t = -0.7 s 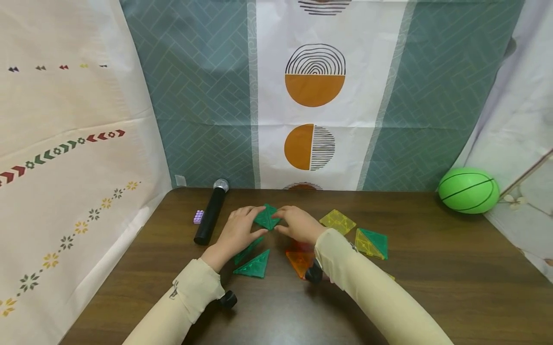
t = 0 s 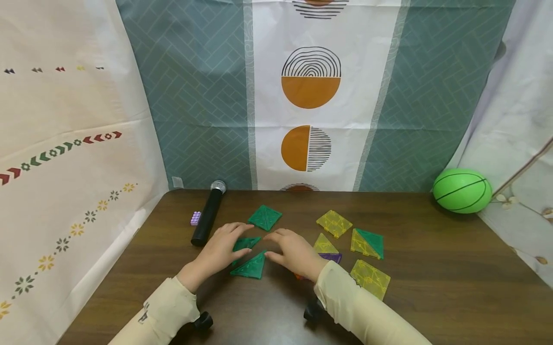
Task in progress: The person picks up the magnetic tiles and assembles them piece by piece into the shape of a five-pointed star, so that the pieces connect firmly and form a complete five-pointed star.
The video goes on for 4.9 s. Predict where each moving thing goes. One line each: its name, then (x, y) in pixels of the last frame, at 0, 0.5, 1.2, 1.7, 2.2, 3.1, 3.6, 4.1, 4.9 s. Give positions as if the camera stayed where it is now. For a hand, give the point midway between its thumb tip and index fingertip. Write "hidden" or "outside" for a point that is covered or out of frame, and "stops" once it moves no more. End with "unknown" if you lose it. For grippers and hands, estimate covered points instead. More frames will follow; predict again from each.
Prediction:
green triangle tile: (247, 244) (247, 244) (244, 246) (244, 247) (245, 250) (251, 257) (251, 258) stops
left hand: (250, 240) (242, 248) (239, 250) (239, 253) (239, 259) (247, 268) (253, 262) (268, 253) (290, 253)
right hand: (262, 248) (257, 260) (252, 267) (256, 268) (261, 267) (264, 266) (266, 263) (277, 252) (305, 246)

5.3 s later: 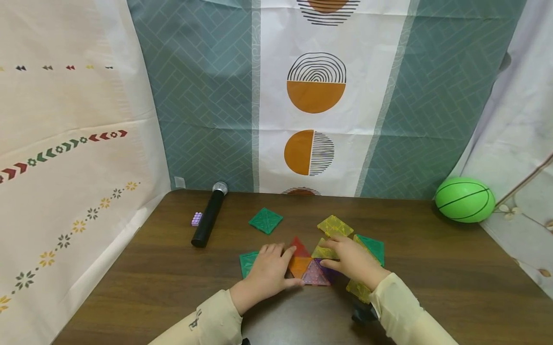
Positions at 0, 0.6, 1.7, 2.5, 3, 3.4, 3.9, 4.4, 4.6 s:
left hand: (297, 266) (300, 268) (301, 268) (288, 252) (288, 253) (289, 251) (284, 246) stops
right hand: (319, 255) (324, 263) (329, 251) (331, 249) (333, 248) (329, 249) (332, 243) stops

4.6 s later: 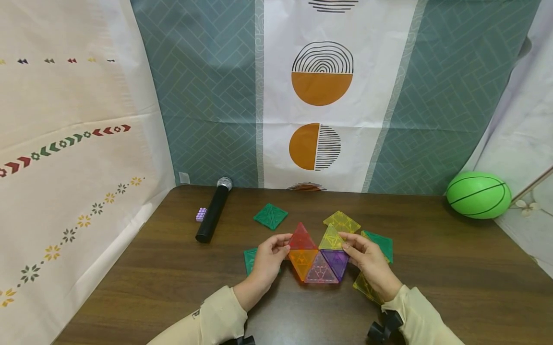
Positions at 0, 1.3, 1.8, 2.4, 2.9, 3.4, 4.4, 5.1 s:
multicolored five-triangle tile assembly: (319, 255) (320, 266) (320, 267) (319, 263) (319, 257) (318, 252) (317, 251) (312, 253)
left hand: (289, 242) (310, 256) (312, 264) (309, 261) (309, 254) (308, 250) (302, 243) (277, 217)
right hand: (339, 241) (330, 247) (323, 256) (320, 260) (319, 252) (318, 250) (319, 243) (305, 217)

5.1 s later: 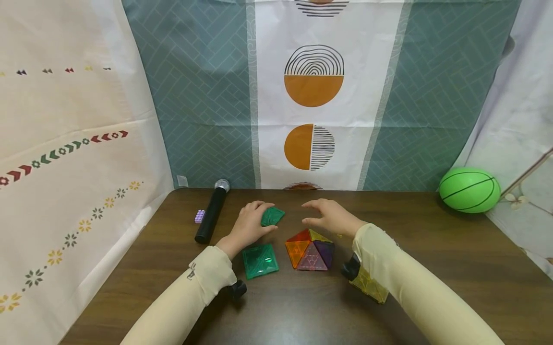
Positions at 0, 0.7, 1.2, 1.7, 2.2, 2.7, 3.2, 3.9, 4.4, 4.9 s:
green triangle tile: (266, 218) (267, 215) (266, 216) (267, 213) (270, 201) (273, 201) (278, 210) (285, 227) stops
green triangle tile: (276, 216) (275, 214) (276, 216) (277, 212) (283, 200) (286, 200) (289, 204) (296, 220) (299, 224) (294, 225)
left hand: (273, 217) (268, 216) (269, 217) (271, 214) (277, 203) (265, 194) (270, 204) (277, 217) (279, 222) (279, 222)
right hand: (301, 215) (280, 210) (277, 215) (279, 208) (285, 193) (287, 190) (289, 194) (295, 213) (297, 218) (294, 223)

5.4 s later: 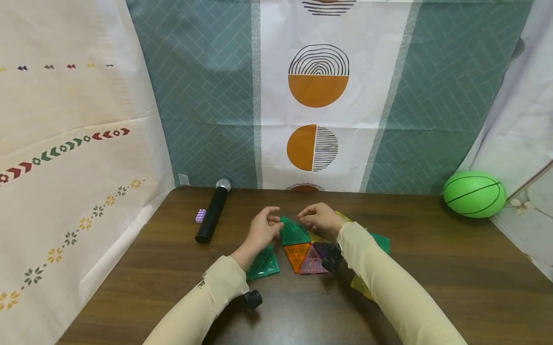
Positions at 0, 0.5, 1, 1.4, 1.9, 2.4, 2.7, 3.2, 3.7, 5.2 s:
yellow two-triangle tile square: (342, 217) (342, 217) (342, 217) (348, 222) (349, 222) (348, 222) (348, 222) (343, 212) (333, 212) (323, 227)
left hand: (279, 216) (296, 205) (323, 212) (336, 222) (338, 226) (337, 226) (338, 224) (333, 215) (325, 215) (318, 229)
right hand: (297, 219) (311, 206) (328, 204) (340, 214) (345, 221) (345, 219) (346, 217) (345, 208) (338, 210) (326, 230)

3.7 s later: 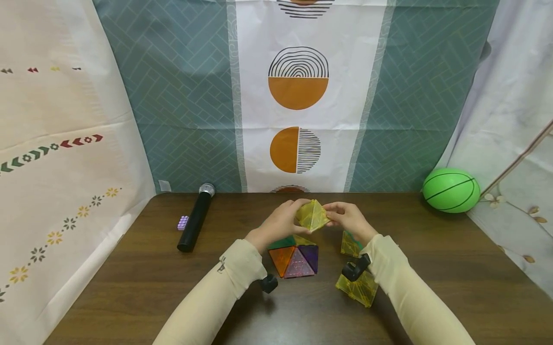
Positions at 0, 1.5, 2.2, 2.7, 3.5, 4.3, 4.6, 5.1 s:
yellow two-triangle tile square: (313, 216) (305, 230) stops
left hand: (309, 217) (302, 231) (305, 226) (321, 230) (345, 246) (350, 255) (350, 252) (349, 248)
right hand: (322, 211) (310, 232) (316, 224) (327, 222) (354, 232) (367, 241) stops

